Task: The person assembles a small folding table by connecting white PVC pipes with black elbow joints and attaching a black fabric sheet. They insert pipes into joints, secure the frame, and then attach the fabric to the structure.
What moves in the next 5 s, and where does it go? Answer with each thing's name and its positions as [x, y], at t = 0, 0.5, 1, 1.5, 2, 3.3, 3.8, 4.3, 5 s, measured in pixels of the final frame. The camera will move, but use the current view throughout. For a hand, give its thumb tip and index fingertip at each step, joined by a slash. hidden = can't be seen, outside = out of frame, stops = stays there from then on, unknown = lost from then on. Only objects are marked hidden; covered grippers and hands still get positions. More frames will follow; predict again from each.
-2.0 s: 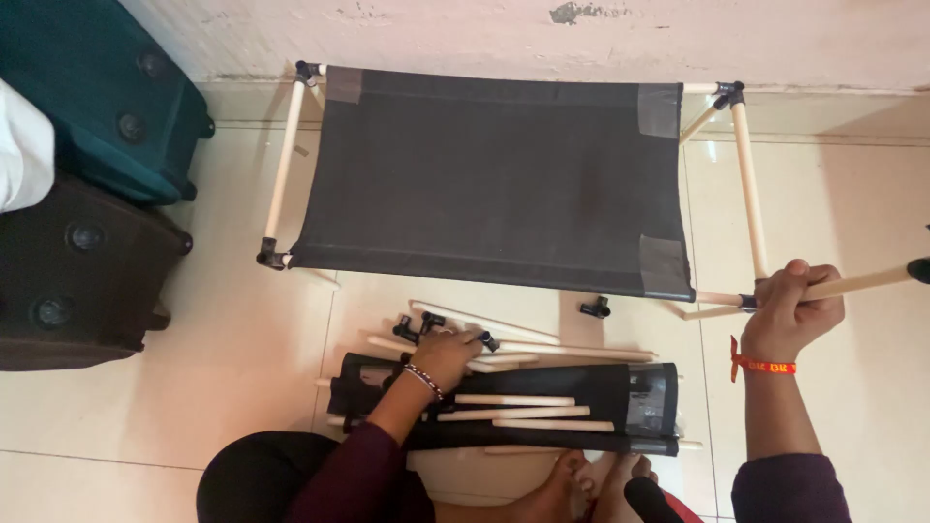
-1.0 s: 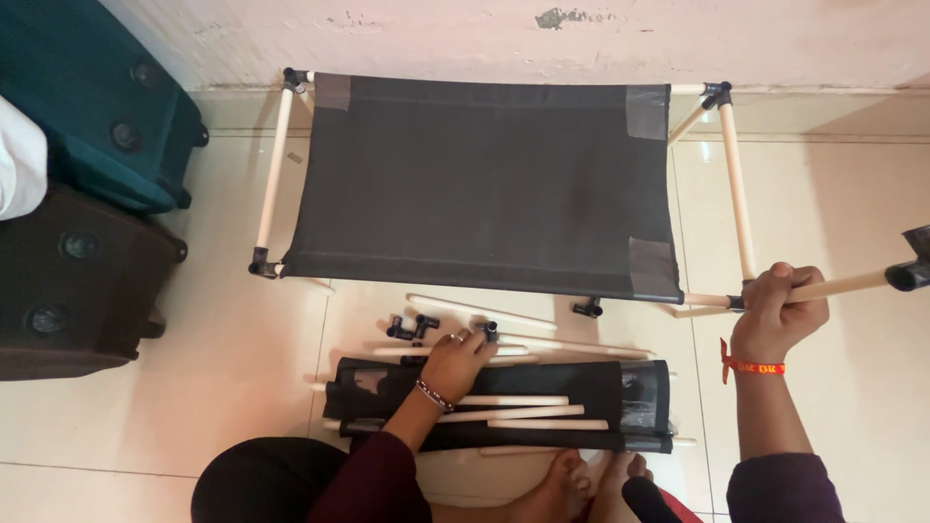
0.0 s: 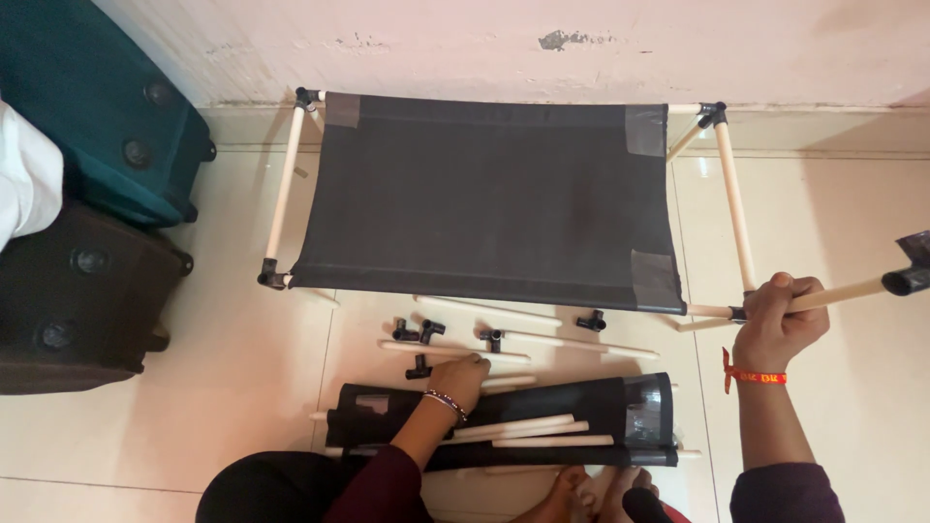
white PVC pipe: hidden hidden [519, 382] [507, 352] [507, 353] [507, 369] [541, 376] [531, 386] [543, 408]
black elbow joint: [418, 369] [423, 358] [436, 349] stops
left hand: [476, 374]/[481, 372] [489, 359]/[490, 356] [505, 375]/[516, 364] [494, 378]/[504, 364] [488, 354]/[488, 344] [513, 372]/[524, 375] [527, 390]/[529, 383] [478, 375]/[488, 345] [465, 344]/[483, 352]
right hand: [785, 272]/[775, 308] [786, 273]/[780, 310] [782, 271]/[776, 308] [788, 272]/[783, 311] [788, 271]/[777, 305] [715, 327]/[798, 326] [541, 377]/[527, 373] [536, 395]/[540, 394] [523, 411]/[534, 400]

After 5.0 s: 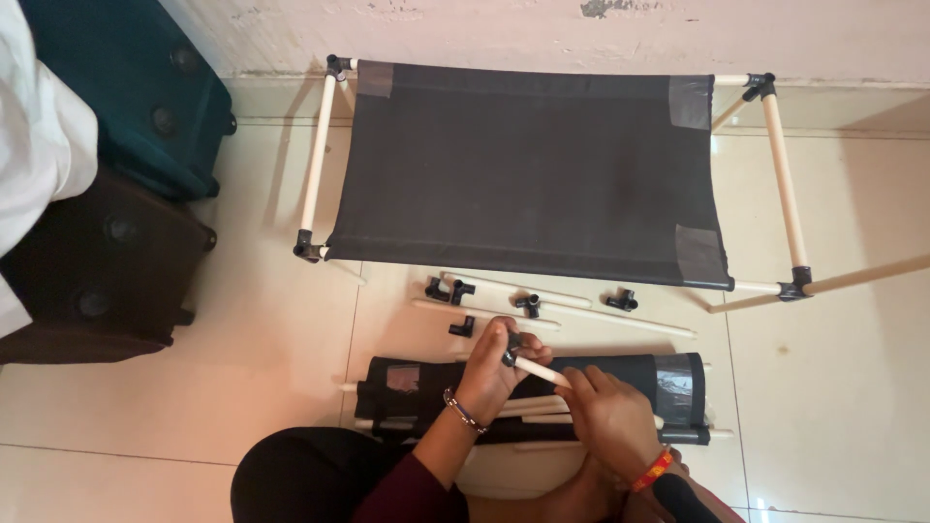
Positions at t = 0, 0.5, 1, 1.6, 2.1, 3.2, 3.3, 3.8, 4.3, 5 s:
white PVC pipe: [578, 388] [573, 388] [570, 397] [578, 394] [574, 407] [580, 413] [584, 419] [586, 391] [580, 401] [570, 398]
black elbow joint: [511, 349] [512, 343] [519, 352] [525, 348] [524, 361] [530, 353] [532, 351] [526, 352] [531, 350] [520, 339]
left hand: [497, 323]/[515, 332] [484, 324]/[516, 325] [501, 327]/[533, 332] [540, 353]/[546, 336] [540, 369]/[547, 358] [536, 360]/[544, 341] [537, 361]/[546, 341] [540, 356]/[540, 344] [542, 358]/[542, 345] [533, 348]/[538, 343]
right hand: [559, 390]/[569, 380] [563, 390]/[569, 379] [559, 397]/[557, 392] [567, 390]/[566, 387] [564, 398]/[551, 417] [577, 391]/[559, 421] [578, 390]/[560, 421] [576, 384]/[570, 378] [574, 388]/[553, 401] [578, 394]/[559, 414]

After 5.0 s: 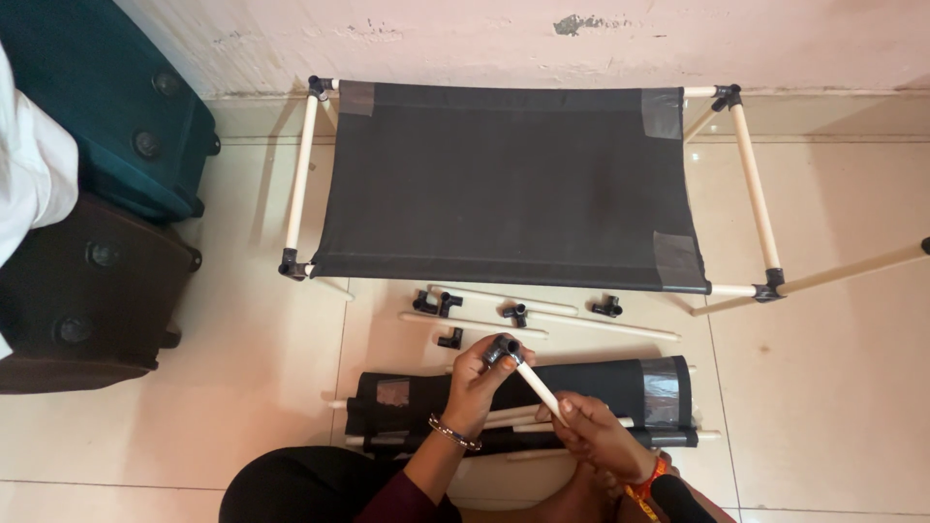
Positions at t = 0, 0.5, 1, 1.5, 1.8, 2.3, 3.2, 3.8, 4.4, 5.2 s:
white PVC pipe: [554, 405] [576, 378] [622, 354] [790, 80] [805, 20] [821, 3] [814, 31] [792, 27] [805, 37] [805, 37]
black elbow joint: [503, 349] [545, 306] [618, 295] outside outside outside outside outside outside outside
left hand: [515, 357]/[520, 352] [529, 367]/[516, 325] [620, 356]/[625, 331] [778, 90]/[777, 76] [804, 21]/[813, 3] [815, 11]/outside [844, 28]/[789, 67] [814, 31]/[766, 64] [722, 106]/[702, 77] [568, 299]/[626, 267]
right hand: [563, 401]/[545, 421] [583, 385]/[557, 382] [620, 370]/[596, 365] [822, 265]/[851, 253] [793, 266]/[771, 284] [786, 283]/[764, 307] [768, 296]/[744, 319] [784, 297]/[756, 317] [804, 262]/[781, 279] [812, 256]/[787, 273]

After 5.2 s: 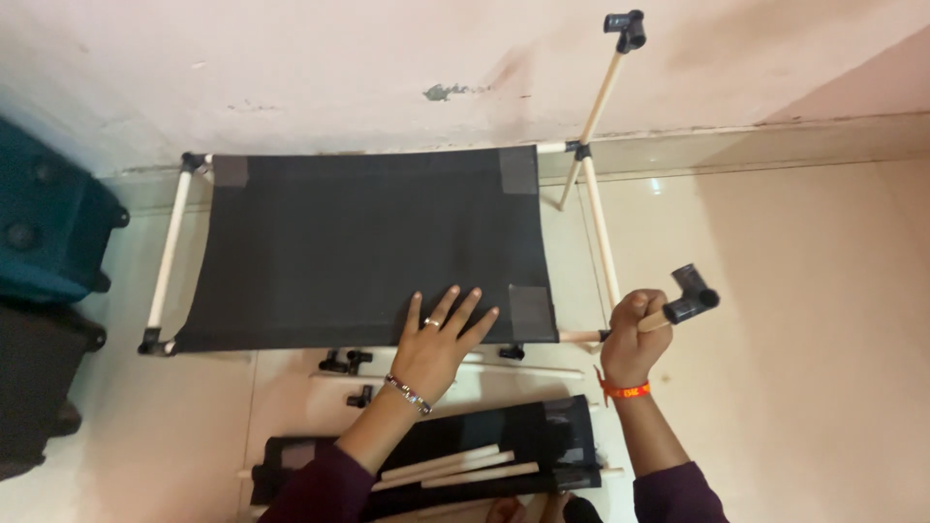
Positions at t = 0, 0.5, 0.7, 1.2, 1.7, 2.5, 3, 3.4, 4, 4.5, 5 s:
white PVC pipe: [516, 368] [516, 368] [516, 368] [497, 385] [428, 338] [619, 171] [648, 172] [645, 173] [650, 179] [662, 168] [671, 154]
left hand: [444, 343]/[496, 308] [455, 363]/[486, 342] [475, 387]/[489, 357] [457, 392]/[467, 377] [400, 396]/[403, 376] [632, 196]/[632, 173] [654, 185]/[667, 172] [658, 193]/[676, 194] [679, 216]/[672, 222] [693, 241]/[680, 237] [678, 146]/[650, 177]
right hand: [642, 292]/[628, 307] [641, 297]/[629, 311] [641, 295]/[631, 311] [641, 297]/[631, 313] [641, 298]/[630, 313] [716, 315]/[697, 283] [716, 336]/[706, 301] [722, 345]/[709, 313] [747, 366]/[718, 333] [730, 381]/[705, 346] [713, 319]/[691, 304]

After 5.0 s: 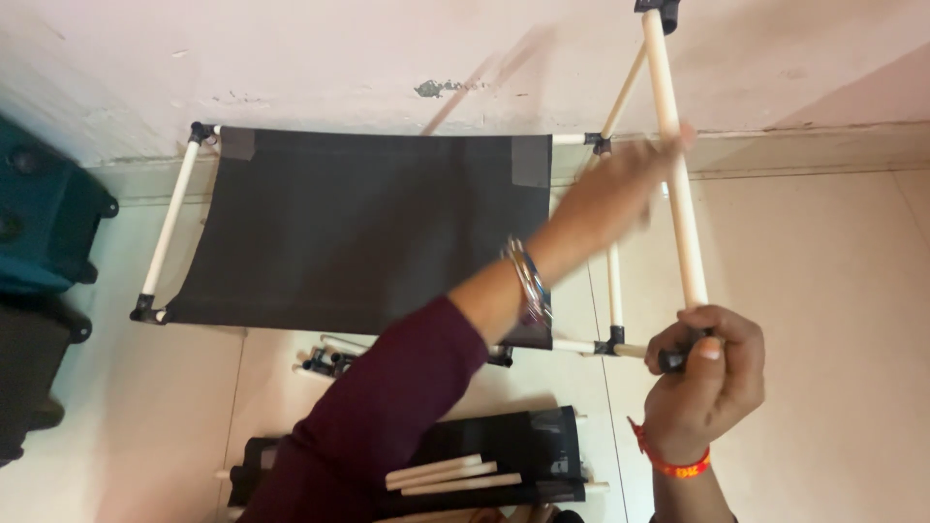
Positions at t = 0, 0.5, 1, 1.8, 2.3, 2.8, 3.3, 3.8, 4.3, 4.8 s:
black elbow joint: [658, 12] [655, 18] [643, 17] [621, 16] [612, 24] [610, 26] [609, 32] [621, 35] [632, 37] hidden
white PVC pipe: [674, 160] [656, 194] [646, 181] [659, 174] [667, 172] [665, 173] [659, 178] [671, 169] [693, 155] [707, 158]
left hand: [682, 151]/[653, 184] [666, 36]/[670, 42] [646, 17]/[630, 29] [641, 5]/[617, 24] [643, 5]/[625, 25] [637, 18]/[627, 40] [638, 27]/[626, 41] [649, 24]/[640, 46] [562, 354]/[566, 314] [434, 373]/[458, 356]
right hand: [717, 332]/[694, 316] [654, 320]/[677, 320] [660, 300]/[642, 290] [674, 303]/[654, 299] [673, 308]/[656, 299] [672, 302]/[653, 296] [665, 304]/[639, 297] [671, 291]/[651, 284] [725, 337]/[714, 267] [623, 335]/[662, 309]

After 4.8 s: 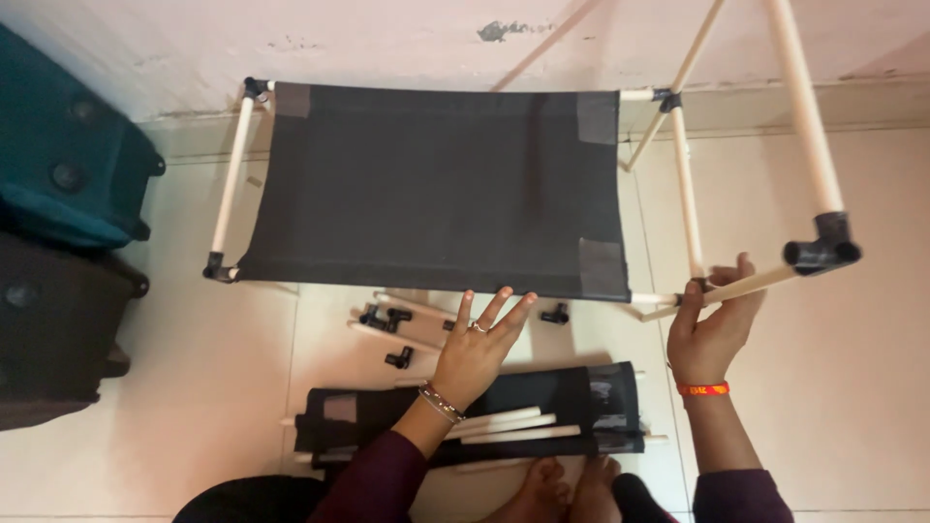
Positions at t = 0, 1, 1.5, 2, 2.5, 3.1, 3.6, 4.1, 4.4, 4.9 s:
black elbow joint: [400, 357] [385, 371] [379, 378] [379, 372] [373, 369] [333, 356] [316, 340] [258, 360] [249, 357] [252, 364]
white PVC pipe: [485, 418] [485, 418] [485, 418] [485, 418] [478, 414] [410, 383] [399, 381] [363, 408] [354, 417] [345, 453]
left hand: [493, 328]/[517, 312] [410, 369]/[419, 358] [395, 372]/[395, 365] [398, 377]/[395, 369] [390, 367]/[406, 353] [368, 339]/[370, 332] [342, 314]/[352, 315] [307, 338]/[338, 335] [309, 345]/[327, 334] [322, 357]/[335, 340]
right hand: [696, 289]/[743, 261] [560, 349]/[552, 327] [593, 403]/[581, 374] [452, 384]/[465, 382] [457, 430]/[459, 412] [393, 366]/[392, 351] [377, 364]/[382, 344] [353, 387]/[352, 371] [354, 390]/[359, 380] [372, 392]/[359, 411]

